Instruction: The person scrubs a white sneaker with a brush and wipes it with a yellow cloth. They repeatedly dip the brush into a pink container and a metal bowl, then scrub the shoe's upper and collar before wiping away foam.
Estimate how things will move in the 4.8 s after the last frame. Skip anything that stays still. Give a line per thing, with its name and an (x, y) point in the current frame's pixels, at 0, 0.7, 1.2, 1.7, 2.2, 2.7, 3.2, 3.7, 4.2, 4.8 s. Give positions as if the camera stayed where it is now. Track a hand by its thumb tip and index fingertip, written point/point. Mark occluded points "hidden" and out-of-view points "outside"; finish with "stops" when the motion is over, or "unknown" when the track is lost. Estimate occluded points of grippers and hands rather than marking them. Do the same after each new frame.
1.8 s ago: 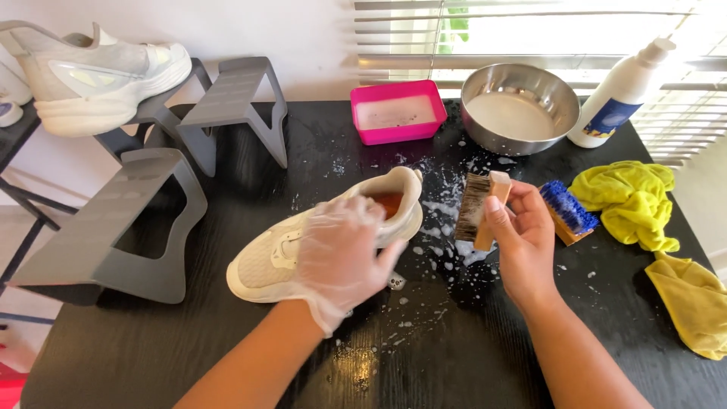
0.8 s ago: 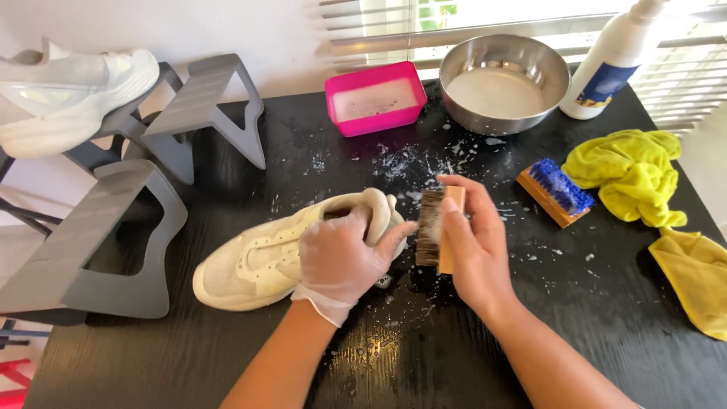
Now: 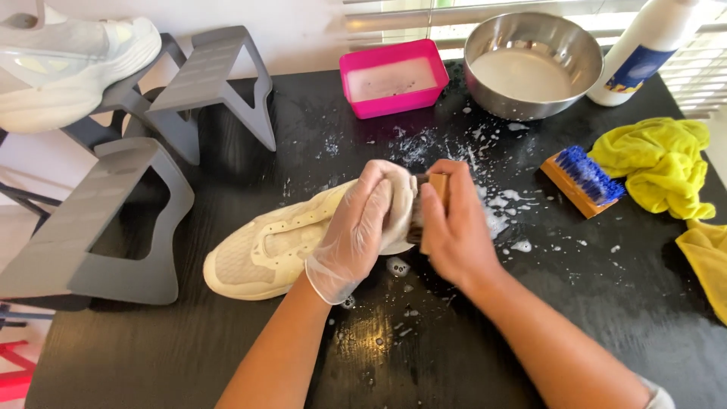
white sneaker without laces: (304, 239) (297, 243) (301, 239) (297, 245) (298, 251) (298, 246) (299, 247) (298, 247) (292, 252) (292, 259)
wooden brush with dark bristles: (429, 207) (425, 212) (418, 216) (435, 206) (420, 217) (424, 209) (423, 207) (415, 218) (426, 207) (418, 217)
left hand: (394, 181)/(411, 188) (378, 168)/(403, 196) (376, 169)/(401, 192) (374, 171)/(404, 185) (373, 171)/(403, 180) (369, 172)/(401, 178) (364, 173)/(395, 177) (364, 172)/(395, 176) (368, 172)/(400, 180) (358, 180)/(391, 180)
right hand: (426, 195)/(425, 176) (435, 191)/(428, 179) (424, 189)/(418, 178) (435, 189)/(430, 176) (430, 189)/(421, 181) (434, 181)/(425, 166) (430, 184)/(421, 178) (425, 184)/(413, 174) (438, 178)/(423, 168) (425, 191)/(419, 180)

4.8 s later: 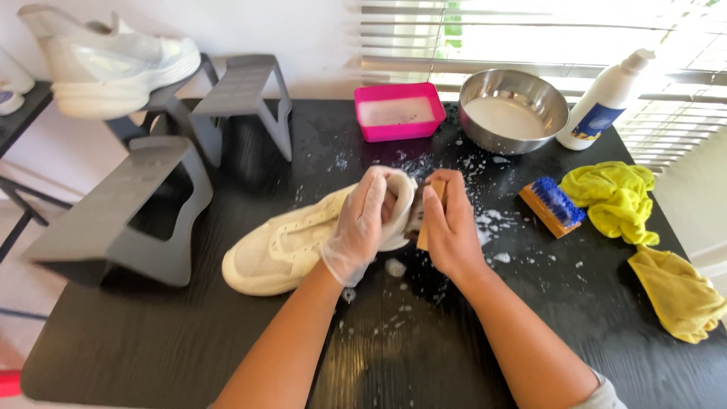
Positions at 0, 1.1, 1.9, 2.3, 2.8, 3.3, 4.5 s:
white sneaker without laces: (316, 236) (312, 247) (306, 247) (309, 245) (311, 244) (313, 241) (316, 234)
wooden brush with dark bristles: (424, 212) (447, 206) (419, 211) (424, 213) (430, 204) (428, 205) (420, 208)
left hand: (380, 174)/(405, 179) (392, 208)/(403, 161) (399, 213)/(404, 159) (399, 214)/(404, 158) (389, 206)/(400, 159) (387, 205)/(405, 164) (387, 203)/(402, 170)
right hand: (432, 190)/(427, 183) (455, 192)/(444, 169) (436, 194)/(425, 175) (434, 194)/(423, 179) (450, 186)/(441, 168) (440, 185)/(426, 169) (438, 189)/(422, 171)

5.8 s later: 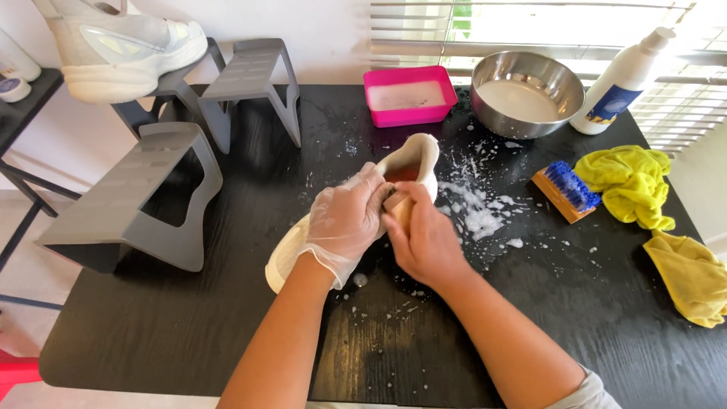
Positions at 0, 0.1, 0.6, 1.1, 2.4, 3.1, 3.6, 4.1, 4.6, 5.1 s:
white sneaker without laces: (346, 214) (350, 215) (354, 214) (345, 222) (347, 222) (347, 222) (326, 218) (342, 207) (348, 202) (353, 204)
wooden brush with dark bristles: (399, 208) (418, 186) (460, 170) (444, 186) (444, 188) (446, 188) (465, 177) (452, 174) (382, 211) (396, 205)
left hand: (391, 186)/(384, 182) (389, 186)/(383, 182) (380, 186)/(380, 176) (413, 211)/(421, 170) (413, 227)/(401, 213) (411, 225)/(397, 210) (399, 218)/(400, 181) (383, 234)/(357, 148) (377, 207)/(352, 178) (360, 187)/(353, 168)
right hand: (388, 215)/(401, 186) (405, 200)/(421, 173) (453, 165)/(471, 148) (451, 170)/(439, 156) (455, 163)/(434, 150) (453, 160)/(439, 153) (479, 156)/(465, 134) (454, 168)/(470, 137) (387, 212)/(395, 184) (393, 216)/(400, 194)

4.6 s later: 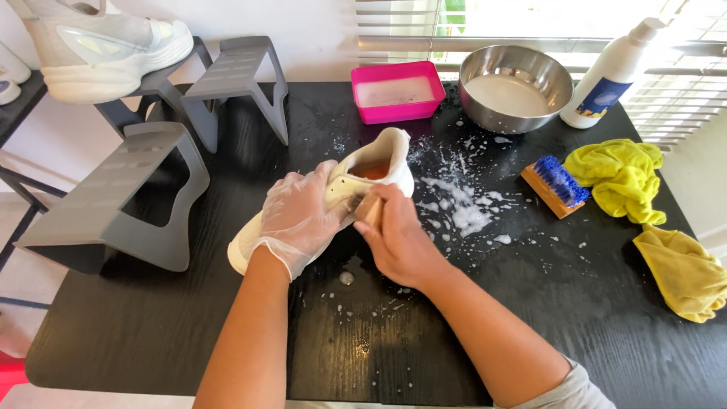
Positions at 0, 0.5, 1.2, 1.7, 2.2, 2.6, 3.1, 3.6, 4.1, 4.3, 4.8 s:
wooden brush with dark bristles: (366, 209) (380, 202) (439, 132) (501, 92) (509, 73) (522, 54) (521, 70) (519, 76) (512, 81) (505, 62) (393, 76)
left hand: (360, 205)/(336, 177) (342, 185)/(338, 166) (331, 175)/(328, 165) stops
right hand: (370, 210)/(378, 182) (376, 214)/(383, 192) (432, 153)/(441, 144) (502, 102)/(504, 83) (513, 82)/(509, 66) (537, 70)/(528, 42) (525, 95)/(522, 65) (513, 93)/(518, 71) (509, 95)/(512, 72) (512, 81)/(517, 56) (405, 86)/(392, 60)

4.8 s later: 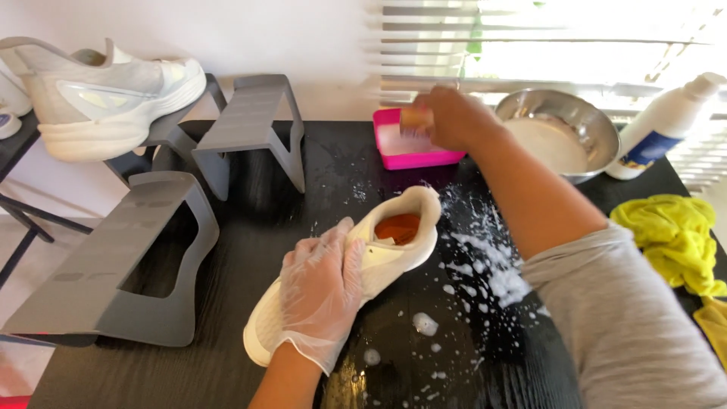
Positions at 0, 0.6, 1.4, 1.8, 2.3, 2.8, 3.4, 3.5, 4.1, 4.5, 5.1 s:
wooden brush with dark bristles: (417, 122) (420, 110) (424, 114) (425, 120) (427, 120) (421, 120) (415, 119) (415, 120) (415, 116) (413, 120) (527, 196)
right hand: (431, 134)/(416, 105) (434, 126)/(422, 97) (433, 126)/(426, 104) (441, 131)/(429, 108) (444, 137)/(425, 107) (422, 132)/(424, 108) (420, 137)/(423, 112) (422, 135)/(423, 113) (409, 131)/(420, 111) (409, 139)/(416, 110) (549, 187)/(543, 167)

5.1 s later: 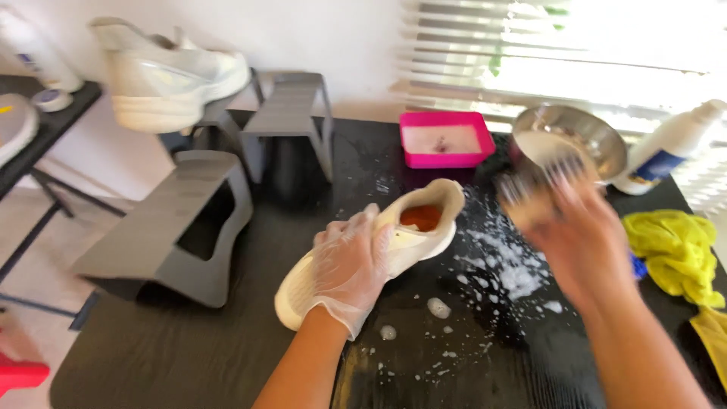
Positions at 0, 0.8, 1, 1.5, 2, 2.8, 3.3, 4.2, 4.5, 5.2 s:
white sneaker without laces: (373, 252) (405, 303) (412, 313) (398, 309) (394, 300) (399, 300) (407, 304) (412, 310) (405, 310) (404, 314)
wooden brush with dark bristles: (543, 191) (534, 276) (532, 282) (503, 283) (485, 243) (443, 277) (511, 245) (450, 293) (446, 296) (447, 303)
left hand: (387, 226)/(374, 206) (444, 326)/(388, 267) (455, 324)/(410, 244) (450, 268)/(438, 268) (422, 248)/(418, 269) (417, 248)/(408, 267) (425, 256)/(415, 276) (440, 261)/(421, 276) (420, 256)/(407, 275) (420, 263)/(406, 281)
right hand: (564, 184)/(560, 165) (558, 276)/(541, 253) (556, 280)/(537, 257) (502, 280)/(514, 225) (469, 246)/(484, 216) (437, 285)/(436, 266) (479, 255)/(487, 273) (440, 299)/(440, 288) (440, 298)/(440, 291) (436, 308)/(445, 299)

